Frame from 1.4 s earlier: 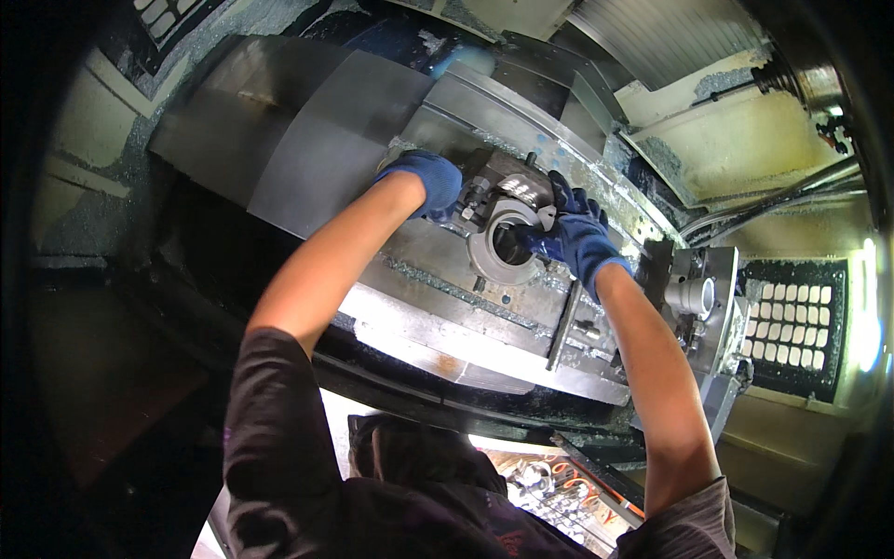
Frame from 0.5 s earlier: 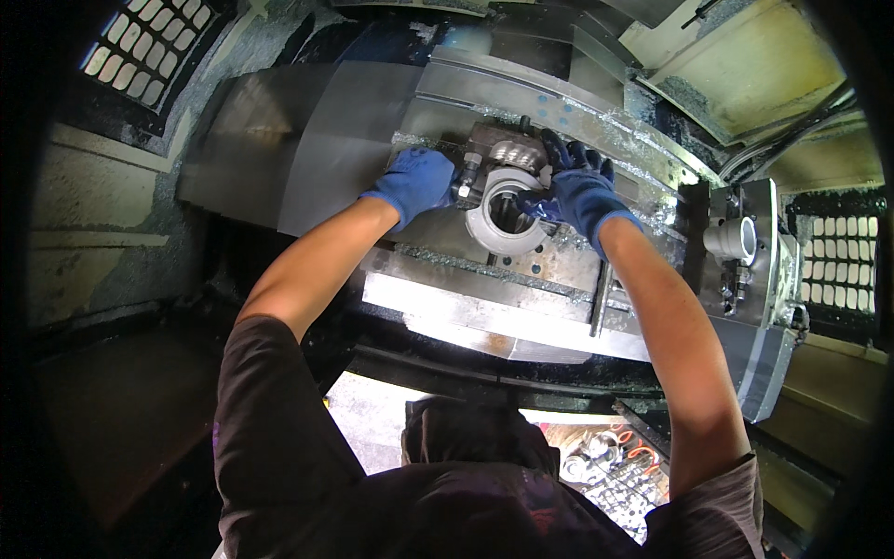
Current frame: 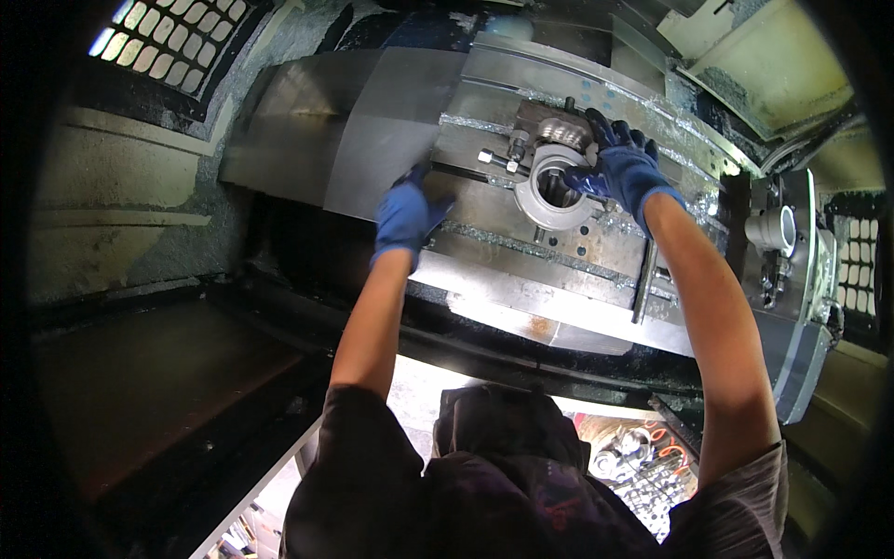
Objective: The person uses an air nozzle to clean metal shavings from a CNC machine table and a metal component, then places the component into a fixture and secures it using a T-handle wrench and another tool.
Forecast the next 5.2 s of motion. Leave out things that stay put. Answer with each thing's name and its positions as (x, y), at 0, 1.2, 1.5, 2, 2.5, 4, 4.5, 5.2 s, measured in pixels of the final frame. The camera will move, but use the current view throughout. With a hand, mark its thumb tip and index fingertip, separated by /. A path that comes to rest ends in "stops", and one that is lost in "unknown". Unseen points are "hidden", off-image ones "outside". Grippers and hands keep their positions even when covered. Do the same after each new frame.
left hand: (450, 194)/(427, 165) (521, 235)/(537, 238) (516, 232)/(544, 233) (528, 244)/(525, 231) (554, 267)/(531, 231) (522, 223)/(552, 234) (526, 210)/(554, 220) (528, 225)/(540, 236)

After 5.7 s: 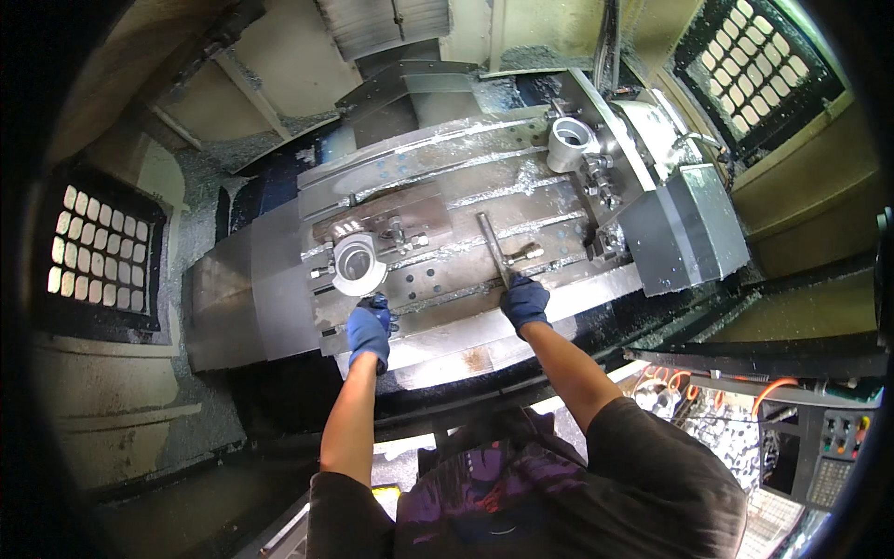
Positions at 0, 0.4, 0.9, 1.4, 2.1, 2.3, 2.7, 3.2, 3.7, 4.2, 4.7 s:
steel T-handle socket wrench: (501, 261) (485, 264) (412, 341) (406, 329) (398, 346) (390, 348) (399, 359) (462, 285) (487, 138) (495, 133) (499, 129)
left hand: (377, 298)/(380, 305) (390, 323)/(353, 303) (405, 349)/(396, 345) (411, 333)/(398, 325) (370, 369)/(365, 369) (360, 371)/(358, 363) (406, 362)/(381, 345) (475, 278)/(475, 272) (491, 115)/(492, 120) (501, 113)/(504, 120) (506, 113)/(506, 117)
right hand: (508, 287)/(514, 283) (502, 308)/(501, 301) (429, 328)/(432, 326) (424, 323)/(429, 313) (426, 347)/(428, 340) (415, 348)/(419, 343) (412, 369)/(406, 346) (615, 141)/(632, 116) (598, 157)/(613, 128) (604, 162)/(623, 130) (606, 160)/(619, 132)

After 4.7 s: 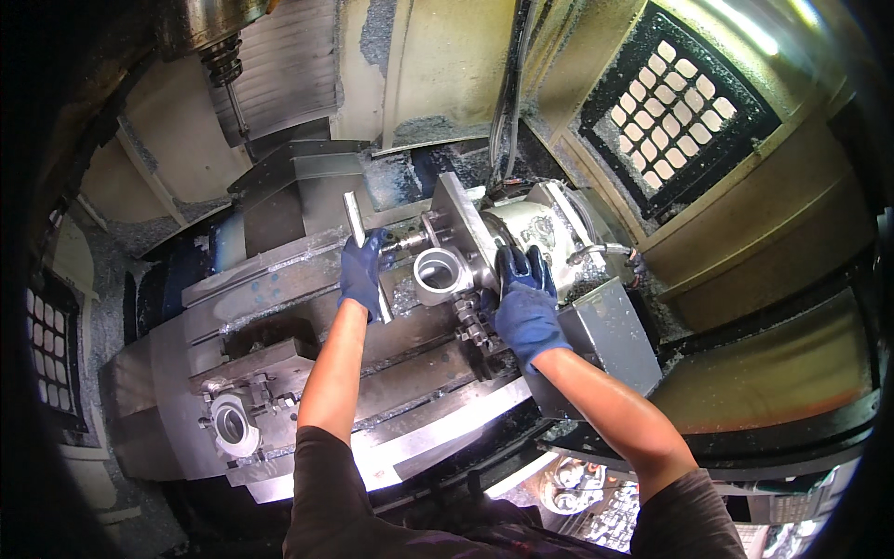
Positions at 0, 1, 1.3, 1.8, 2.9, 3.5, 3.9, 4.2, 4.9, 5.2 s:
steel T-handle socket wrench: (369, 254) (380, 243) (377, 241) (386, 359) (399, 355) (415, 351) (440, 353) (426, 356) (350, 296) (361, 259)
left hand: (378, 230)/(380, 233) (385, 191)/(385, 203) (389, 200)/(384, 211) (366, 266)/(369, 279) (375, 261)/(381, 272) (397, 270)/(408, 288) (422, 339)/(430, 342) (455, 376)/(458, 378) (345, 245)/(349, 256) (364, 208)/(369, 218)

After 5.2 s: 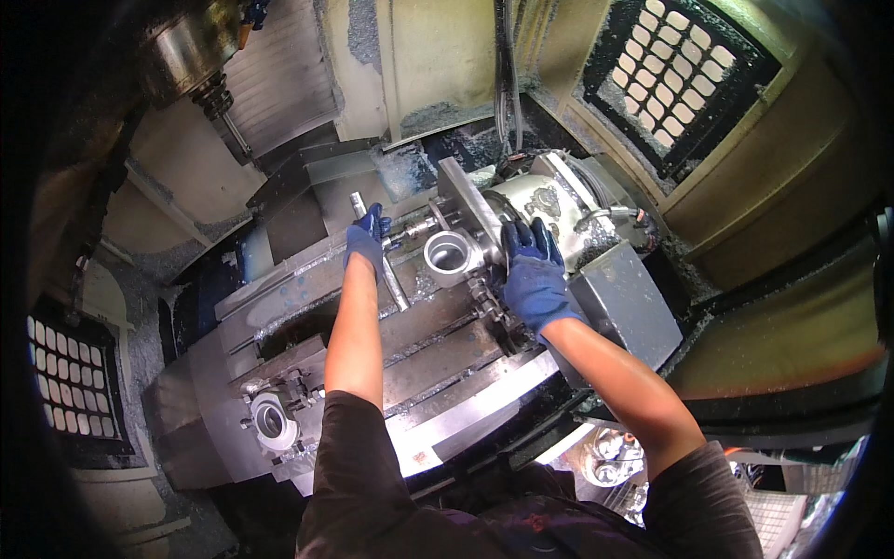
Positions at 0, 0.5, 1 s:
left hand: (376, 203)/(383, 212) (384, 201)/(384, 210) (390, 226)/(388, 238)
right hand: (500, 259)/(513, 223) (500, 263)/(512, 223) (385, 282)/(395, 270)

